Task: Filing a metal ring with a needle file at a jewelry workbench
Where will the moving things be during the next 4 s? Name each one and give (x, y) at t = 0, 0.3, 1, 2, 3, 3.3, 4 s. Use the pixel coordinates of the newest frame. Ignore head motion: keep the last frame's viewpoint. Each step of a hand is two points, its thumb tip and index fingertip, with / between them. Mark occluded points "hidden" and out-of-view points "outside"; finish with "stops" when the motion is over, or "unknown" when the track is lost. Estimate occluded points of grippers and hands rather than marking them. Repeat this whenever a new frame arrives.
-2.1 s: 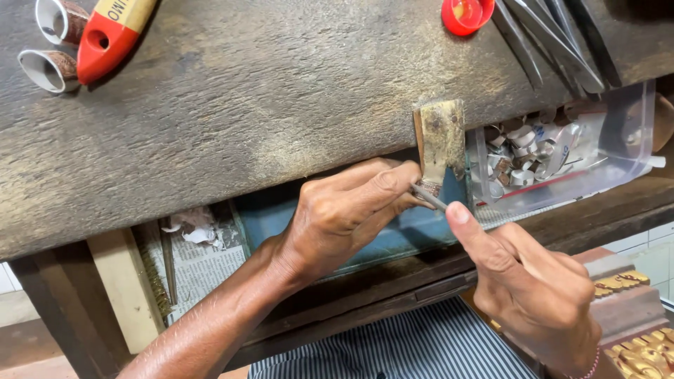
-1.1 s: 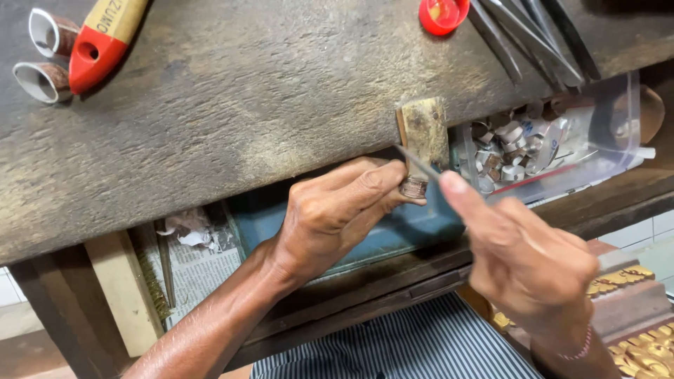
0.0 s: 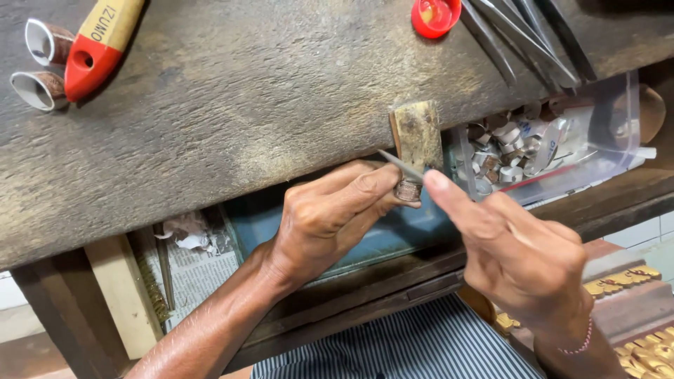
steel needle file: (419, 176) (427, 197) (399, 179) (423, 201) (438, 210) (402, 180) (430, 198)
right hand: (483, 199)/(438, 183) (503, 218)/(442, 199) (486, 197)/(425, 180) (495, 220)/(436, 198) (505, 233)/(452, 210) (476, 199)/(427, 183) (501, 222)/(447, 200)

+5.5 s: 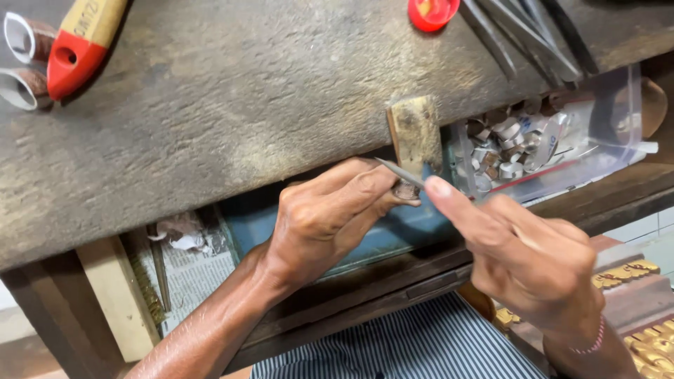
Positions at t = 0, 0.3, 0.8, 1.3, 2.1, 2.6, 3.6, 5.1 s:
steel needle file: (419, 183) (408, 179) (411, 181) (412, 183) (438, 195) (438, 196) (435, 198) (420, 188)
right hand: (493, 206)/(441, 187) (490, 203)/(431, 185) (491, 203)/(433, 186) (493, 206)/(433, 187) (510, 211)/(457, 195) (505, 213)/(456, 198) (489, 211)/(452, 199) (489, 204)/(440, 188)

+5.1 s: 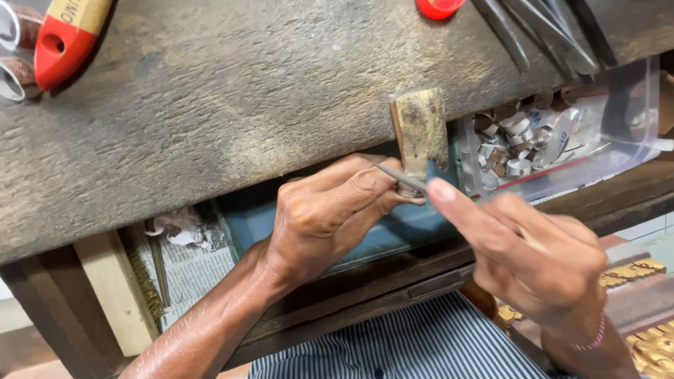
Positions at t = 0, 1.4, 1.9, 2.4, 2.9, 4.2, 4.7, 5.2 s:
steel needle file: (421, 187) (403, 172) (410, 171) (421, 176) (431, 182) (404, 184) (413, 187) (405, 185)
right hand: (491, 204)/(441, 188) (491, 192)/(430, 177) (492, 193)/(432, 177) (494, 199)/(443, 181) (511, 204)/(449, 186) (482, 198)/(429, 185) (493, 199)/(438, 188) (475, 199)/(430, 183)

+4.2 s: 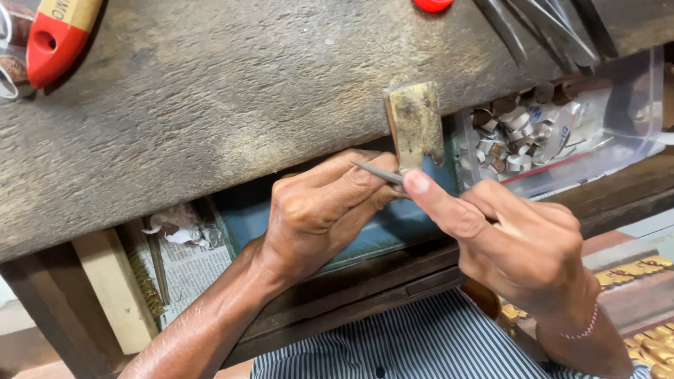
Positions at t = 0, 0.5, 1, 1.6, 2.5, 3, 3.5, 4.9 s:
steel needle file: (398, 179) (407, 182) (398, 179) (419, 180) (436, 201) (436, 200) (433, 194) (454, 193)
left hand: (396, 192)/(402, 173) (397, 189)/(404, 175) (398, 192)/(405, 171) (400, 189)/(403, 172) (399, 192)/(397, 165) (400, 192)/(401, 167) (400, 189)/(401, 164) (409, 211)/(415, 186)
right hand: (476, 193)/(422, 179) (488, 194)/(432, 183) (469, 194)/(423, 178) (484, 195)/(441, 183) (498, 214)/(455, 199) (507, 209)/(453, 196) (498, 206)/(452, 191) (467, 207)/(466, 171)

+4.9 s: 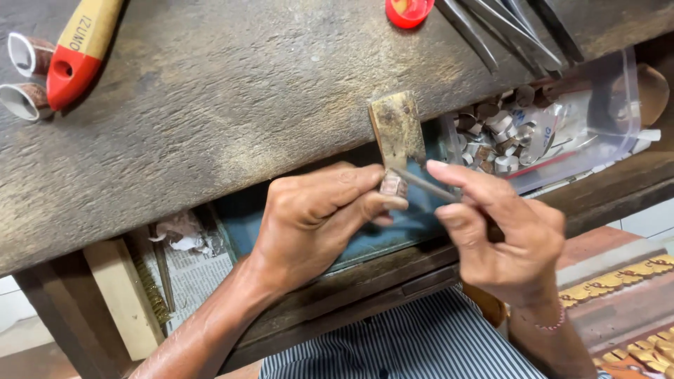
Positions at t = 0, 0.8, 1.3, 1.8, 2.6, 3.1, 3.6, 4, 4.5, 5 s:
silver metal ring: (394, 186) (419, 210) (415, 210) (399, 199) (387, 185) stops
steel needle file: (436, 191) (458, 204) (456, 202) (455, 176) (411, 188) (422, 201) (415, 199) (416, 186) (418, 190) (422, 196)
left hand: (393, 209)/(396, 185) (408, 224)/(437, 204) (410, 226)/(432, 206) (396, 213)/(396, 189) (390, 204)/(385, 173) (382, 192)/(382, 173) stops
right hand: (448, 204)/(446, 170) (442, 213)/(444, 206) (442, 213)/(442, 208) (463, 191)/(456, 170) (456, 205)/(428, 186) (478, 211)/(439, 198) (471, 215)/(430, 196) (471, 208)/(431, 187) (479, 207)/(432, 190) (481, 213)/(437, 196)

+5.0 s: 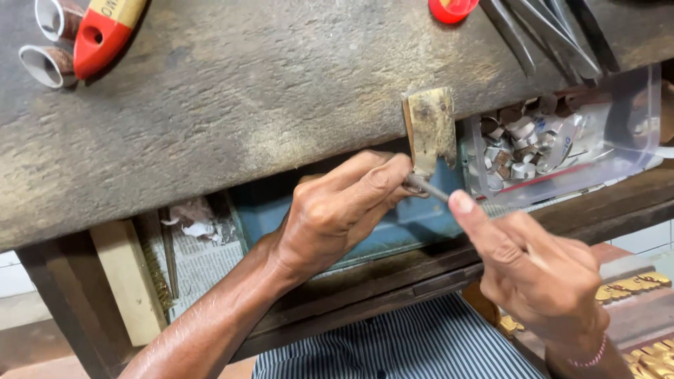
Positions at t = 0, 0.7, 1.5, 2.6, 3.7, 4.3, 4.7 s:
steel needle file: (443, 196) (416, 180) (441, 194) (443, 200) (416, 175) (430, 168) (416, 173)
right hand: (503, 216)/(461, 196) (483, 200)/(438, 181) (480, 222)/(456, 194) (496, 217)/(458, 197) (493, 200)/(439, 178) (501, 198)/(454, 176) (499, 197)/(446, 174)

